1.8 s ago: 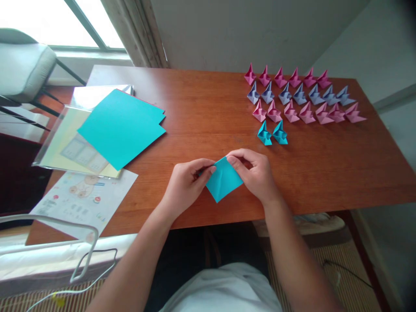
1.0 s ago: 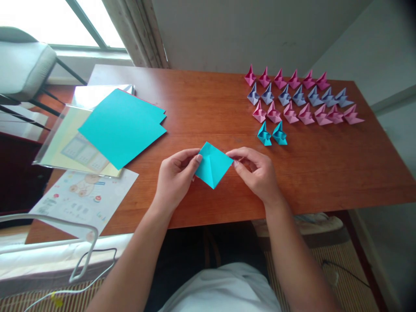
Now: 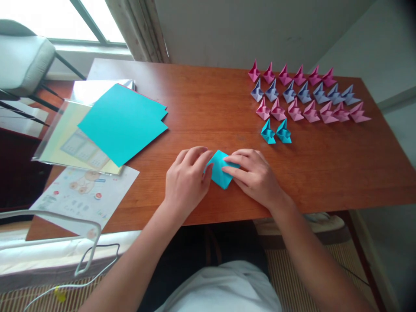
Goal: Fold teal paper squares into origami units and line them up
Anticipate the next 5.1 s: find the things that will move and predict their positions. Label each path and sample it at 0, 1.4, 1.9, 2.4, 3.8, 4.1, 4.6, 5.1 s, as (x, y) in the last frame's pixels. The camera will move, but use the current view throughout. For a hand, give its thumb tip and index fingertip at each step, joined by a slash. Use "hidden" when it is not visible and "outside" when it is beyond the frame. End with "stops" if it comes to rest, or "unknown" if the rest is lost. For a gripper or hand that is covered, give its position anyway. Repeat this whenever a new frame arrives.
left hand: (211, 164)/(214, 155) (222, 175)/(223, 174) (223, 175)/(223, 176) (220, 168)/(220, 173) (204, 173)/(209, 163) (202, 174)/(209, 163) stops
right hand: (231, 172)/(221, 173) (238, 172)/(230, 174) (236, 174)/(230, 175) (235, 166)/(236, 171) (227, 160)/(229, 165) (226, 160)/(228, 165) (228, 161)/(230, 165) (227, 162)/(229, 168)

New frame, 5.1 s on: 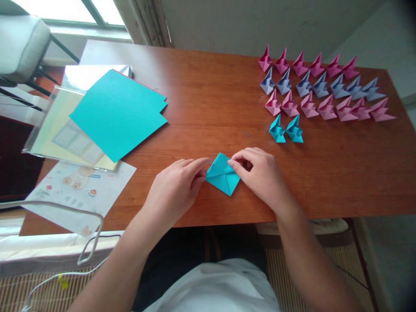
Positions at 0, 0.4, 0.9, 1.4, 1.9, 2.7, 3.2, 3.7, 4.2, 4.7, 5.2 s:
left hand: (200, 175)/(210, 164) (199, 174)/(208, 163) (219, 165)/(222, 160) (214, 187)/(227, 178) (219, 182)/(223, 177) (211, 169)/(218, 156) (212, 170)/(218, 163) (214, 180)/(222, 167) (217, 185)/(223, 168) (223, 184)/(222, 169) (232, 187)/(225, 168)
right hand: (230, 161)/(232, 167) (231, 162)/(232, 167) (233, 164)/(234, 169) (237, 181)/(234, 182) (235, 174)/(232, 177) (225, 161)/(224, 162) (224, 160)/(225, 161) (223, 159)/(224, 160) (222, 159)/(224, 160) (219, 153)/(224, 156) (218, 152)/(224, 154)

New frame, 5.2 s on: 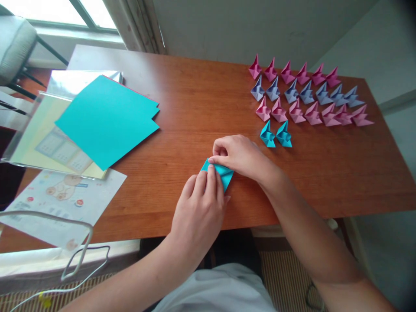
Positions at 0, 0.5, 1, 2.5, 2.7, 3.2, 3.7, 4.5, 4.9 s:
folded teal origami paper: (220, 174) (218, 172) (216, 172) (213, 171) (213, 170) (213, 169) (215, 178) (213, 177) (208, 175)
left hand: (225, 193)/(218, 174) (232, 199)/(221, 174) (252, 215)/(226, 172) (251, 217)/(223, 176) (251, 216)/(222, 175) (246, 213)/(223, 175) (214, 220)/(198, 184) (199, 205)/(192, 177) (206, 201)/(206, 186)
right hand: (211, 158)/(217, 160) (212, 159)/(218, 160) (212, 159)/(217, 161) (212, 159)/(218, 161) (212, 158)/(218, 161) (237, 186)/(225, 175) (239, 189)/(226, 174) (229, 174)/(231, 169) (227, 174)/(228, 178)

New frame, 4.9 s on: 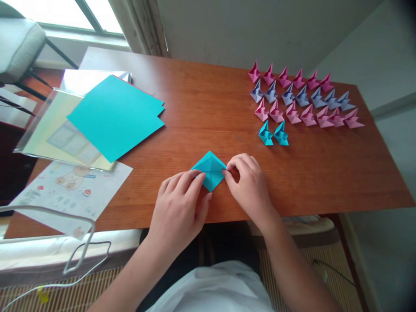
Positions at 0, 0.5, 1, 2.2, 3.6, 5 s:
folded teal origami paper: (210, 170) (212, 169) (209, 177) (219, 172) (217, 164) (217, 159)
left hand: (207, 193)/(208, 179) (211, 188)/(212, 170) (204, 171)/(201, 158) (206, 185)/(216, 176) (209, 167)/(213, 158) (226, 191)/(223, 166)
right hand: (228, 170)/(228, 173) (222, 187)/(216, 177) (241, 185)/(226, 179) (232, 180)/(220, 175) (223, 162)/(226, 166) (224, 161)/(226, 165)

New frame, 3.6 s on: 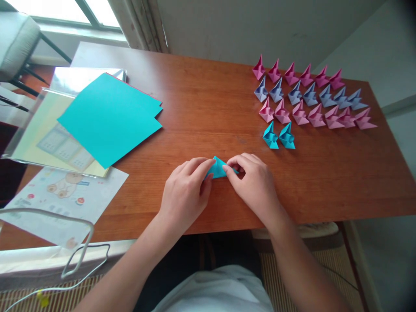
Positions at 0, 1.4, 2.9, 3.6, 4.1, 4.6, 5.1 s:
left hand: (209, 173)/(214, 163) (228, 198)/(225, 171) (248, 223)/(230, 172) (212, 189)/(218, 172) (215, 208)/(217, 184) (240, 225)/(230, 188) (238, 225)/(230, 189)
right hand: (225, 166)/(228, 171) (225, 165)/(228, 170) (217, 156)/(222, 158) (227, 167)/(223, 166) (226, 168)/(220, 163) stops

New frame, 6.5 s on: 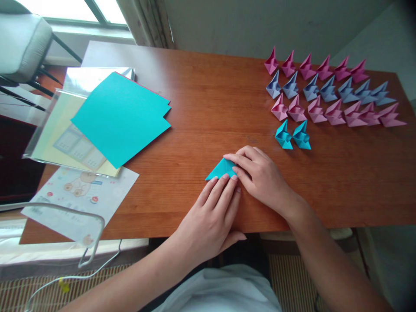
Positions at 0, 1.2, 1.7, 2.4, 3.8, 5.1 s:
folded teal origami paper: (222, 170) (224, 168) (226, 166) (231, 166) (227, 157) (218, 168)
left hand: (247, 238)/(241, 190) (234, 214)/(228, 181) (253, 220)/(237, 176) (225, 174)/(227, 163) (231, 164)/(241, 152) (224, 169)/(233, 166)
right hand: (236, 167)/(223, 159) (235, 168)/(225, 157) (245, 160)/(235, 152) (251, 156)/(242, 150) (237, 160)/(235, 148) (235, 163)/(232, 163)

